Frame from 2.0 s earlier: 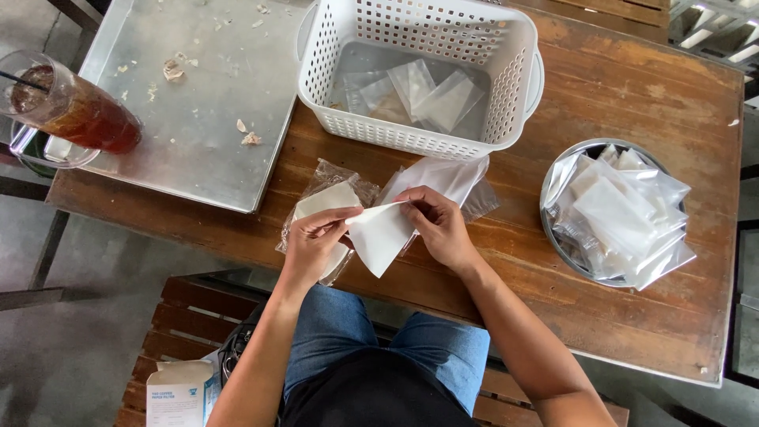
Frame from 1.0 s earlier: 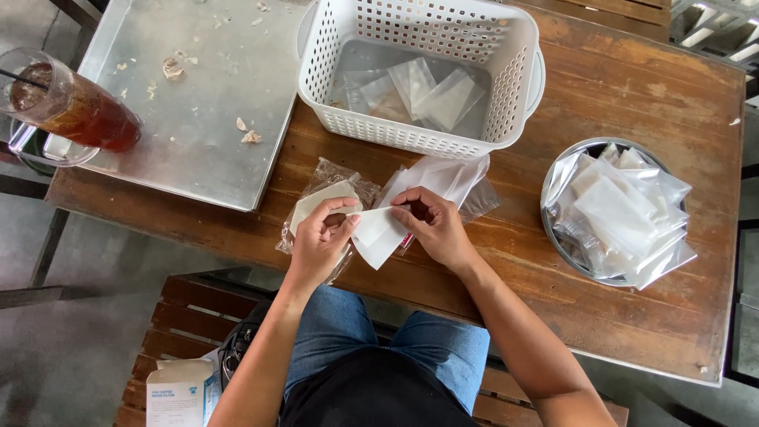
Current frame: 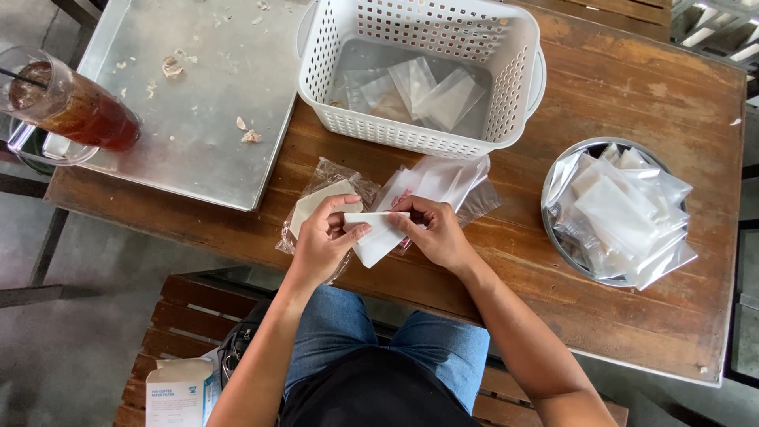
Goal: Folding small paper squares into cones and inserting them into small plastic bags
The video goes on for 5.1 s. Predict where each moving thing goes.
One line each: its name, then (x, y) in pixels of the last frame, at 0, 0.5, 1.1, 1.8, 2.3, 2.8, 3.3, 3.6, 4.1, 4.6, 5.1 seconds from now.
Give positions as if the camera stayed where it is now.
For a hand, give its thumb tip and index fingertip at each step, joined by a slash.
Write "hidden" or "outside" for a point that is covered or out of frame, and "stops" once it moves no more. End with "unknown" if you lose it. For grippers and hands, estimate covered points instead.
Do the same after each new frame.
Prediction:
white folded filter paper: (376, 236) (377, 237) (375, 247) (377, 249) (377, 237) (371, 254) (383, 246) (382, 234) (380, 230) (377, 227) (376, 225)
left hand: (370, 231)/(359, 201) (366, 228)/(363, 206) (374, 224)/(372, 228) (375, 226)/(377, 229) (358, 218)/(357, 225) (382, 232)/(377, 220) (375, 225)/(374, 228) (356, 214)/(356, 220) (371, 228)/(367, 219) (370, 227)/(369, 218) (363, 226)/(372, 213)
right hand: (389, 215)/(388, 214) (390, 212)/(388, 214) (384, 222)/(386, 226) (383, 224)/(382, 223) (396, 206)/(396, 210) (381, 225)/(382, 223) (390, 213)/(388, 216) (402, 204)/(400, 209) (402, 200)/(399, 201) (393, 211)/(393, 200) (400, 210)/(390, 206)

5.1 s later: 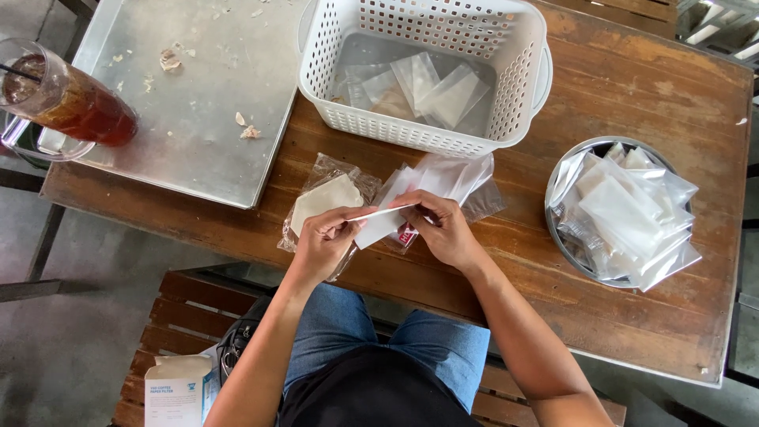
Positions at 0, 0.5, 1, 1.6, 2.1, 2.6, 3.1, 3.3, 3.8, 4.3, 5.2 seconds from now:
white folded filter paper: (378, 224) (373, 223) (374, 221) (370, 222) (369, 218) (367, 217) (366, 212) (366, 212) (365, 214) (366, 217) (376, 239)
left hand: (364, 225)/(374, 212) (352, 224)/(373, 212) (350, 219)/(370, 205) (359, 222)/(365, 202) (352, 218)/(364, 205) (347, 209)/(360, 199) (356, 212)/(360, 195) (359, 215)/(359, 197) (356, 214)/(361, 197) (349, 209)/(359, 197) (361, 221)/(379, 206)
right hand: (402, 209)/(392, 205) (401, 216)/(389, 203) (394, 216)/(391, 195) (387, 220)/(386, 200) (402, 201)/(388, 202) (400, 201)/(399, 202) (395, 207)/(401, 197) (392, 210)/(400, 198) (388, 212)/(387, 208) (390, 207)/(387, 218) (380, 225)/(380, 229)

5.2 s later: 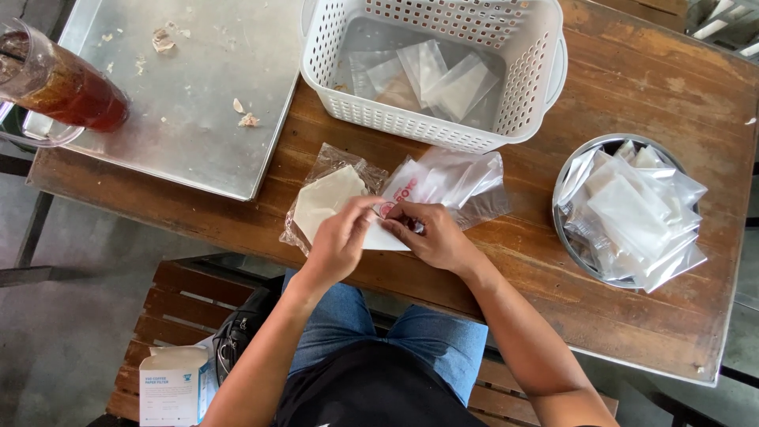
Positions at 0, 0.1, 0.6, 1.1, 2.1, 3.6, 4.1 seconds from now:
white folded filter paper: (381, 235) (369, 227) (387, 238) (395, 239) (447, 276) (453, 203) (450, 188)
clear plastic bag: (460, 184) (460, 184) (460, 184) (460, 184) (475, 190) (401, 275) (406, 272)
left hand: (365, 216)/(384, 201) (346, 209)/(362, 191) (384, 221)/(392, 217) (393, 228)/(394, 230) (425, 176)/(412, 173) (385, 218)/(390, 174) (398, 229)/(409, 181)
right hand: (385, 221)/(384, 225) (389, 220)/(387, 227) (402, 213)/(408, 216) (415, 202)/(412, 209) (434, 262)/(420, 262) (454, 192)/(446, 162) (434, 191)/(446, 168)

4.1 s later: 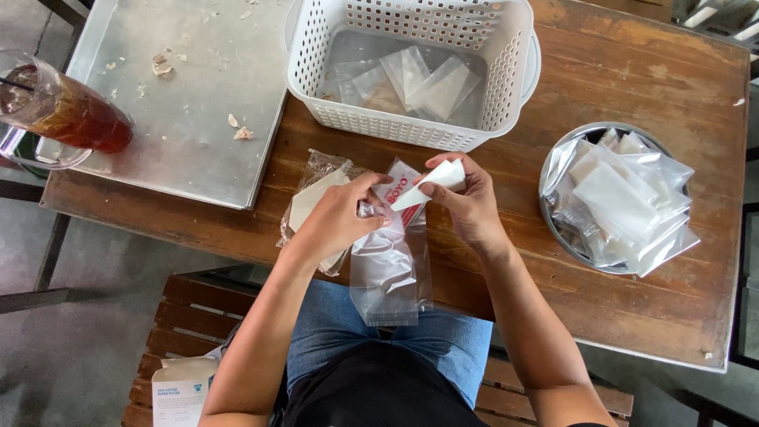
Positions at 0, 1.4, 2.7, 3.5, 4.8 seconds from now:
white folded filter paper: (432, 184) (437, 187) (426, 191) (414, 184) (391, 222)
clear plastic bag: (387, 263) (400, 226) (403, 250) (403, 237) (398, 224)
left hand: (384, 226)/(392, 180) (384, 184)/(391, 183) (404, 216)/(404, 214) (409, 198)/(407, 198) (413, 167)/(419, 169)
right hand: (416, 188)/(427, 165) (436, 179)/(439, 167) (432, 185)/(428, 173) (435, 173)/(436, 167) (404, 199)/(410, 199)

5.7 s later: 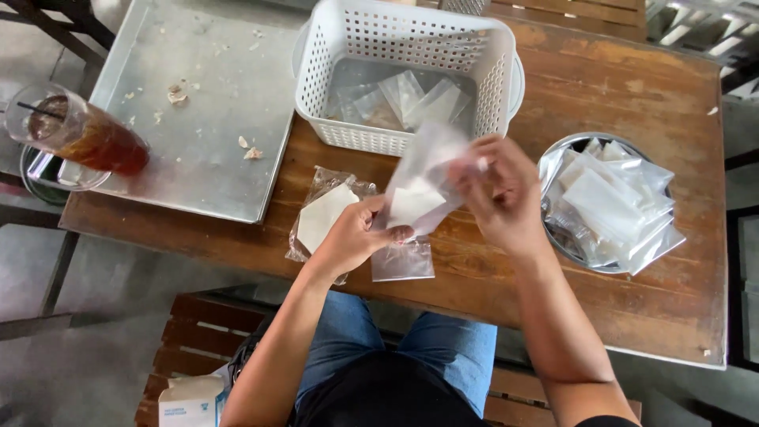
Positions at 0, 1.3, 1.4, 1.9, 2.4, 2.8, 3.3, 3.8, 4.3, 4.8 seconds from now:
white folded filter paper: (413, 204) (403, 224) (403, 223) (414, 195) (445, 145) (393, 225) (398, 238) (394, 239) (401, 100) (388, 88)
clear plastic bag: (425, 180) (430, 214) (437, 210) (448, 185) (488, 129) (402, 185) (404, 219) (400, 229) (410, 83) (389, 86)
left hand: (417, 234)/(416, 209) (414, 241)/(412, 240) (415, 236)/(413, 236) (386, 226)/(391, 232) (361, 217)/(364, 198) (370, 209)/(376, 207) (373, 215)/(382, 201) (357, 220)/(382, 219) (360, 216)/(369, 205) (379, 213)/(380, 192)
right hand: (452, 166)/(451, 167) (458, 178)/(462, 209) (470, 181)/(467, 204) (469, 191)/(468, 194) (495, 138)/(494, 156) (400, 205)/(410, 195) (417, 209)/(404, 204) (424, 201)/(416, 203) (450, 96)/(455, 69) (407, 209)/(403, 194)

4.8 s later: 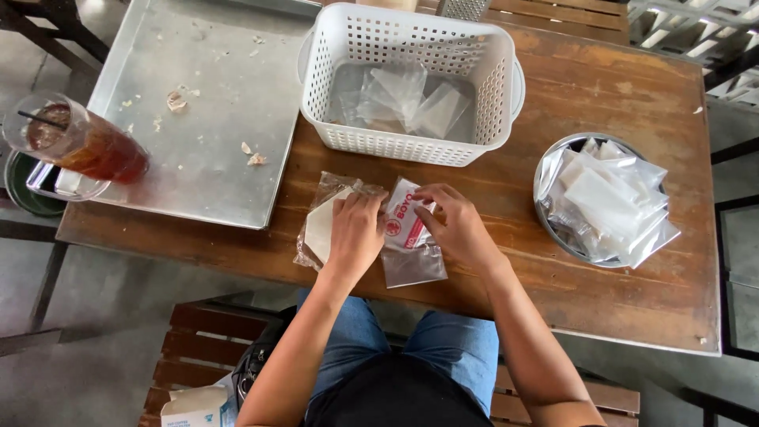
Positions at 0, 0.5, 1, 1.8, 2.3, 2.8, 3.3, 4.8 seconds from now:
clear plastic bag: (414, 263) (422, 225) (425, 216) (424, 243) (439, 236) (439, 252) (398, 282) (338, 263)
left hand: (386, 217)/(386, 196) (403, 213)/(397, 208) (387, 217)/(366, 187) (429, 226)/(427, 223) (403, 244)/(402, 238) (409, 230)/(416, 246) (411, 269)/(433, 255) (344, 265)/(343, 264)
right hand: (416, 212)/(411, 197) (420, 234)/(443, 200) (467, 207)/(466, 212) (439, 216)/(431, 207) (479, 201)/(479, 200) (402, 312)/(403, 310) (429, 262)/(424, 235) (371, 220)/(369, 201)

